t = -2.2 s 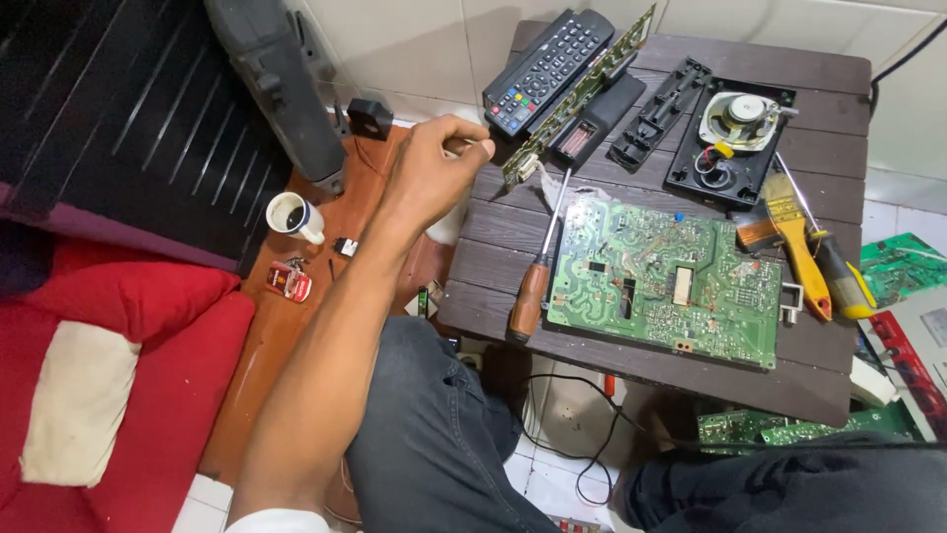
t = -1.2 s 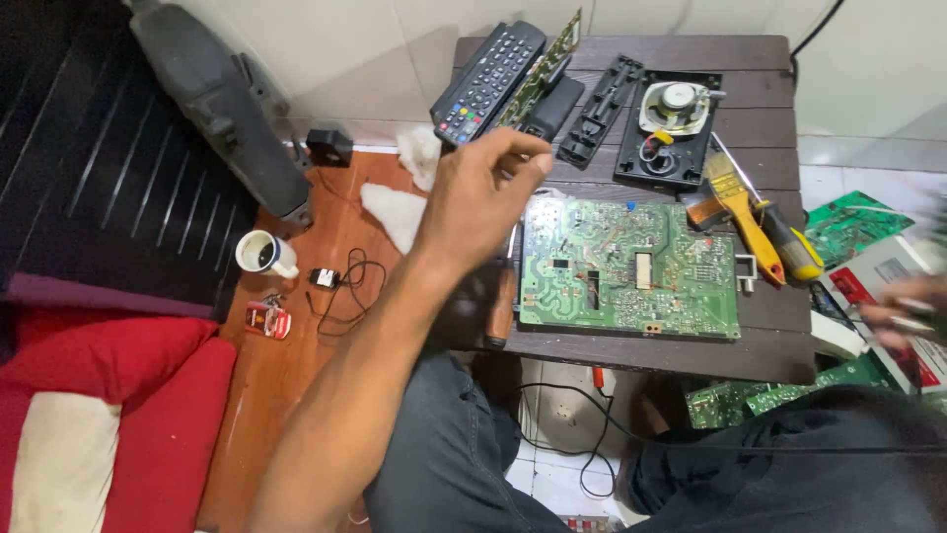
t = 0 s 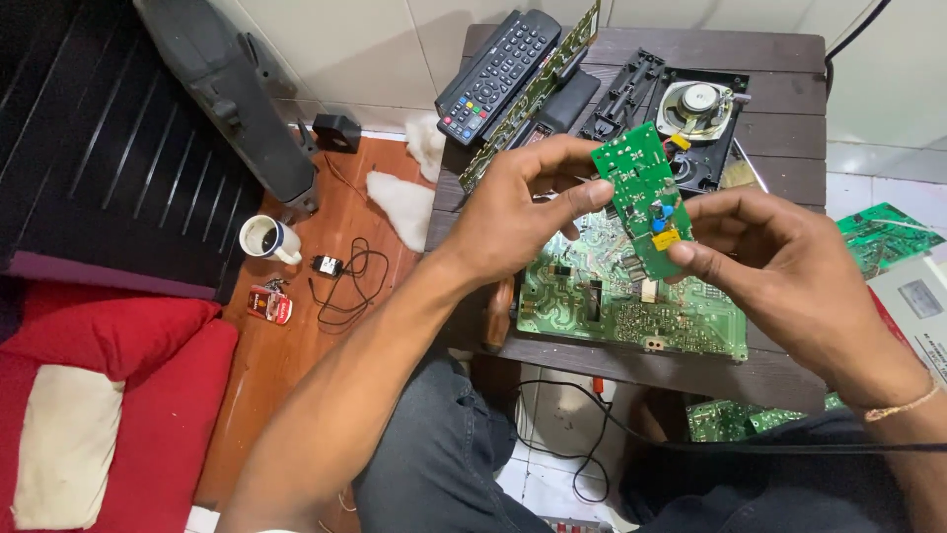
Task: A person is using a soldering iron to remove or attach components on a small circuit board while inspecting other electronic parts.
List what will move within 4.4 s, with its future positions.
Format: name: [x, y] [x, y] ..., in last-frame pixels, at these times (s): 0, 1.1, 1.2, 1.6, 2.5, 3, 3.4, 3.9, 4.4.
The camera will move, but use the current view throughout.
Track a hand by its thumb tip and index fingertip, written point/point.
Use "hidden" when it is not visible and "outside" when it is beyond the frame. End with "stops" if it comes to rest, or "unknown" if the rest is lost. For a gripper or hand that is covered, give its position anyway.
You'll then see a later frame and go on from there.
small green circuit board with RCA jacks: [645, 200] [740, 151] [737, 155] [708, 187] [817, 130] [885, 205] [881, 224] [877, 246] [755, 208]
left hand: [607, 199]/[617, 169] [648, 225]/[650, 202] [642, 224]/[647, 203] [618, 209]/[631, 183] [552, 204]/[562, 201] [536, 331]/[524, 316] [507, 315]/[490, 305] [561, 352]/[525, 332] [615, 297]/[585, 258]
right hand: [676, 263]/[678, 225] [705, 225]/[713, 190] [702, 228]/[707, 193] [723, 207]/[718, 203] [851, 168]/[869, 143] [924, 256]/[887, 264] unknown

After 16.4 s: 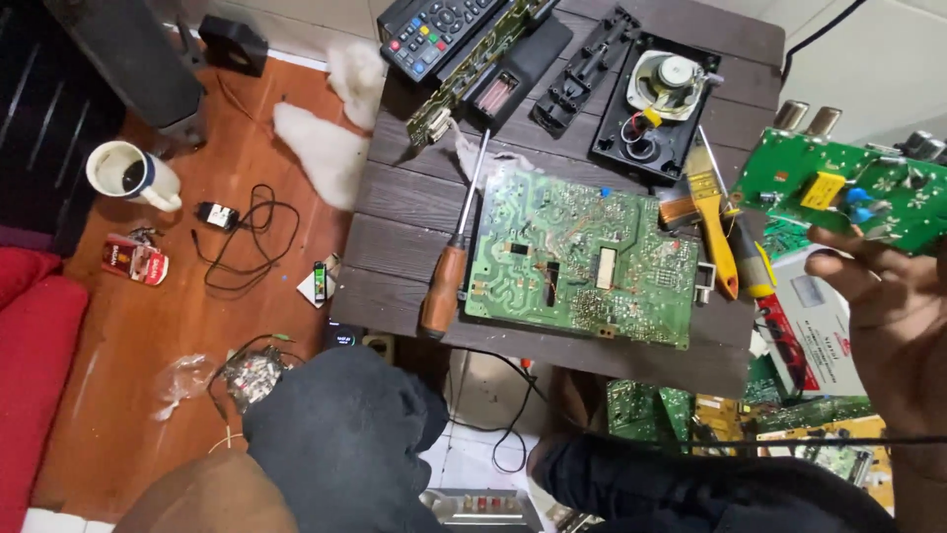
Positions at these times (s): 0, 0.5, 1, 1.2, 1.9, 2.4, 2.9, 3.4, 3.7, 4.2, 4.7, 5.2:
small green circuit board with RCA jacks: [854, 188] [860, 199] [859, 208] [823, 237] [850, 204] [822, 175] [752, 187] [722, 172] [718, 172] [716, 174] [715, 179] [710, 173]
right hand: [932, 263]/[910, 250] outside/[890, 210] outside/[897, 245] [902, 277]/[872, 298] [946, 239]/[872, 230] [893, 219]/[859, 215] [802, 212]/[767, 177] [793, 217]/[792, 149] [782, 220]/[783, 153] [767, 224]/[788, 156] [762, 226]/[792, 165] [784, 227]/[791, 168]

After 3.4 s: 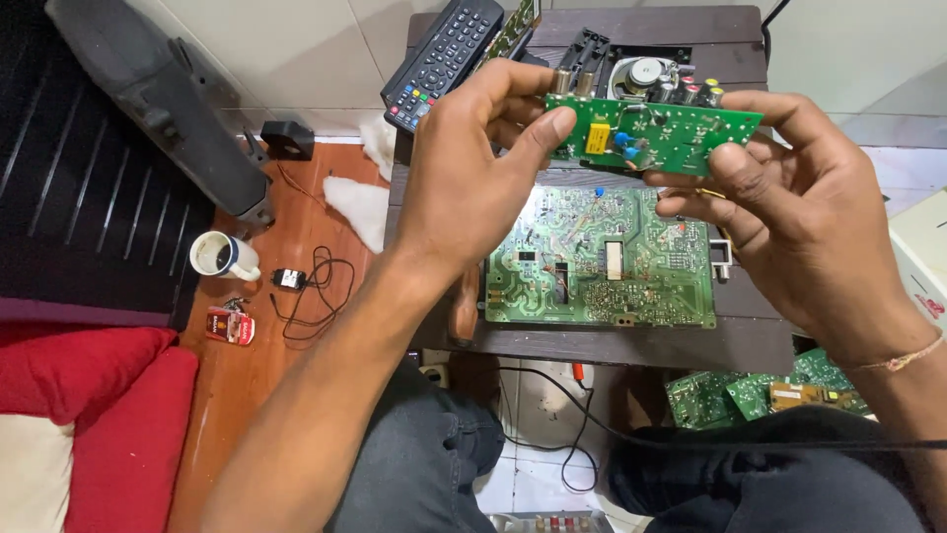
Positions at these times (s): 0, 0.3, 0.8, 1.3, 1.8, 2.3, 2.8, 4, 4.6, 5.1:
left hand: [563, 126]/[560, 88] [572, 121]/[565, 94] [580, 122]/[575, 119] [582, 130]/[581, 121] [574, 127]/[577, 115] [570, 121]/[573, 104] [563, 131]/[572, 87] [549, 133]/[568, 89] [550, 139]/[561, 88] [560, 140]/[565, 99]
right hand: [726, 159]/[718, 104] [719, 164]/[713, 109] [710, 171]/[717, 111] [708, 174]/[721, 117] [726, 170]/[722, 120] [729, 175]/[724, 117] [759, 158]/[749, 118] [750, 168]/[751, 147] [742, 174]/[744, 151] [747, 170]/[748, 142]

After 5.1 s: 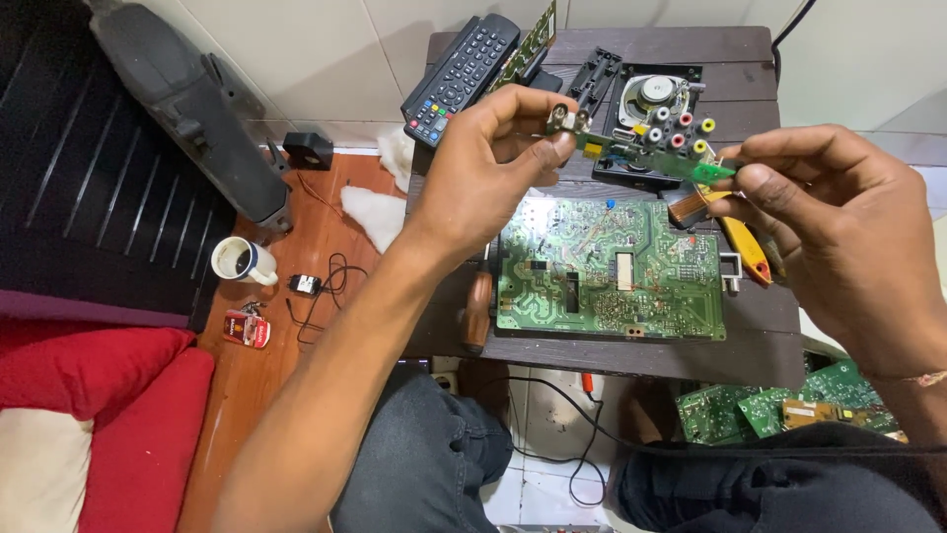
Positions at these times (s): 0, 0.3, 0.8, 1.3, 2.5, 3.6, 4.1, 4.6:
small green circuit board with RCA jacks: [642, 151] [648, 147] [646, 152] [648, 160] [672, 173] [679, 167] [679, 162] [687, 157]
left hand: [569, 152]/[575, 114] [574, 143]/[574, 135] [575, 139]/[574, 137] [583, 146]/[585, 140] [609, 158]/[610, 151] [615, 160]/[612, 149] [620, 164]/[618, 151] [625, 187]/[635, 151]
right hand: [751, 182]/[752, 155] [757, 172]/[750, 151] [768, 163]/[749, 154] [732, 187]/[733, 156] [653, 197]/[661, 134] [649, 199]/[673, 138] [657, 191]/[715, 132] [689, 182]/[749, 133]

